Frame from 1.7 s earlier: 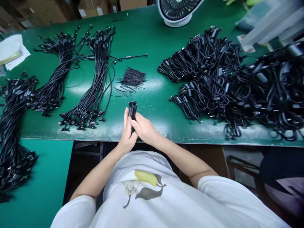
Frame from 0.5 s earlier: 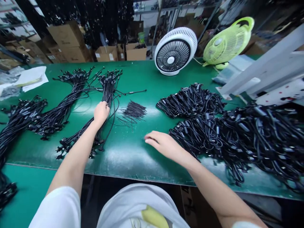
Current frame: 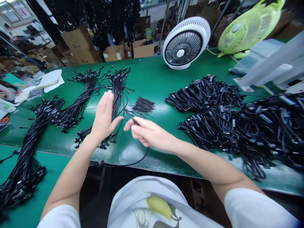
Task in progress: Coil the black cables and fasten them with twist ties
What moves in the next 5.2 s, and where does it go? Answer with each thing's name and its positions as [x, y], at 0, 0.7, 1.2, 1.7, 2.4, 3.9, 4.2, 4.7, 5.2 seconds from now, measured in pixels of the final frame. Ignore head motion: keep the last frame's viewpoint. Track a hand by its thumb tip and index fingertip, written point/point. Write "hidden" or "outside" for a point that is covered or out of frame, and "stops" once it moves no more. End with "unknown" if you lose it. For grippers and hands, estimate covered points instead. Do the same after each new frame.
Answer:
black cable: [143, 157] [135, 149] [139, 139] [125, 133] [131, 137] [131, 150] [131, 150] [135, 153] [139, 151]
left hand: [123, 115]/[117, 98] [70, 123]/[77, 114] [114, 159]/[120, 161] [77, 141]/[86, 138] [92, 157]/[98, 162] [132, 151]/[132, 158] [132, 154]/[131, 162] [138, 155]/[141, 161] [146, 163]/[144, 173]
right hand: [128, 126]/[126, 130] [152, 158]/[149, 159] [154, 131]/[154, 133] [157, 136]/[152, 133] [175, 123]/[169, 120] [137, 143]/[131, 144] [128, 145]/[129, 145] [128, 148]/[126, 145] [131, 158]/[132, 152]

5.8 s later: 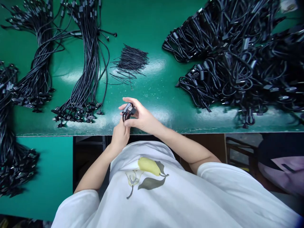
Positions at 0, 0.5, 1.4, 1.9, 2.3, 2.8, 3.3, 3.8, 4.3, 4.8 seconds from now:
black cable: [128, 115] [131, 114] [130, 120] [132, 115] [132, 115] [130, 116] [131, 119] [132, 128] [130, 120] [134, 122]
left hand: [132, 122]/[130, 125] [135, 125]/[136, 121] [130, 123]/[134, 132] [130, 122]/[130, 123] [134, 124]/[134, 121] [129, 122]/[133, 126] [131, 124]/[136, 130] [132, 125]/[139, 125] [128, 121]/[133, 133] [136, 127]/[139, 136]
right hand: [121, 124]/[121, 101] [121, 115]/[122, 108] [122, 119]/[126, 111] [120, 122]/[124, 102] [122, 113]/[125, 109] [126, 117]/[131, 110] [128, 115]/[126, 112] [128, 113]/[129, 114] [128, 110]/[126, 109] [126, 112]/[129, 123]

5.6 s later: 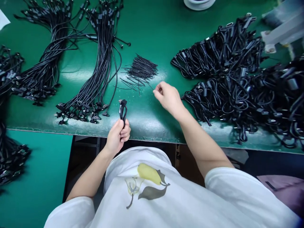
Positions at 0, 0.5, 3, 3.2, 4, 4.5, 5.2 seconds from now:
black cable: [123, 116] [133, 116] hidden [144, 117] [153, 117] [156, 112] [154, 115]
left hand: [125, 119]/[128, 124] [132, 123]/[132, 123] unknown
right hand: [153, 93]/[152, 92] [130, 127]/[129, 126] unknown

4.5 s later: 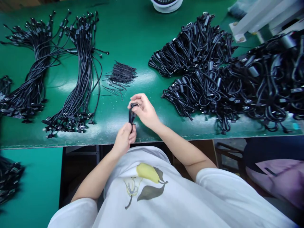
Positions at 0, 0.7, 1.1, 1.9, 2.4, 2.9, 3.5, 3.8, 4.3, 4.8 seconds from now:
black cable: [132, 117] [132, 120] [133, 120] [217, 71] hidden hidden hidden hidden hidden hidden
black cable: [100, 87] [100, 87] [100, 87] [100, 87] [91, 87] [90, 91] [99, 99] [114, 99] stops
black cable: hidden hidden hidden hidden hidden hidden hidden [85, 79] [15, 28] outside
left hand: [130, 121]/[133, 130] [134, 131]/[134, 127] [135, 131]/[137, 127] [100, 116]/[97, 112] [96, 115]/[95, 118] [75, 129]/[78, 131] [86, 127]/[90, 126] [91, 121]/[93, 120] [63, 103]/[68, 100] [22, 124]/[35, 127]
right hand: [130, 107]/[131, 104] [129, 106]/[127, 113] [133, 115]/[129, 117] [208, 72]/[207, 65] [99, 107]/[92, 104] [82, 65]/[84, 66] [94, 77]/[97, 78] [85, 70]/[86, 71] outside unknown

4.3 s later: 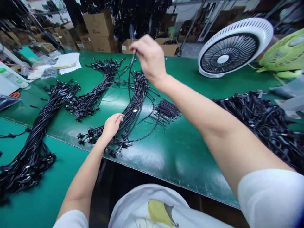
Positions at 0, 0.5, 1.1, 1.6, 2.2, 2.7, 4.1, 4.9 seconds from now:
black cable: [131, 67] [143, 47] [119, 95] [158, 145] [143, 145] [160, 157] [172, 168] [156, 151]
left hand: [120, 116]/[123, 114] [113, 128]/[115, 133] [34, 138]/[29, 138] [143, 161]/[145, 166] [130, 143]/[133, 138] [157, 156]/[158, 161] [174, 173]/[173, 179] [159, 153]/[155, 157]
right hand: [134, 52]/[129, 54] [160, 3]/[156, 10] [180, 91]/[176, 89] [168, 138]/[170, 137] [184, 162]/[178, 158] [172, 146]/[165, 150] [173, 140]/[171, 153] [175, 116]/[174, 114]

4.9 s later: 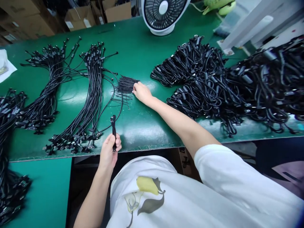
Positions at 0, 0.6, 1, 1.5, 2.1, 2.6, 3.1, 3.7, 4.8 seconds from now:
black cable: [114, 132] [118, 132] [129, 124] [134, 123] [131, 141] [132, 135] [125, 125] [127, 135] hidden
black twist tie: hidden [143, 89] [141, 111] hidden hidden hidden hidden hidden hidden
left hand: [114, 133]/[116, 137] [119, 135]/[118, 136] [130, 127]/[130, 121] [130, 129]/[133, 123] [134, 140]/[130, 142] unknown
right hand: [134, 91]/[134, 89] [146, 89]/[145, 90] [145, 110]/[145, 112] [132, 134]/[131, 133] [134, 142]/[133, 137] [135, 135]/[138, 133] [126, 130]/[132, 136] [129, 134]/[134, 139] [188, 99]/[195, 101]

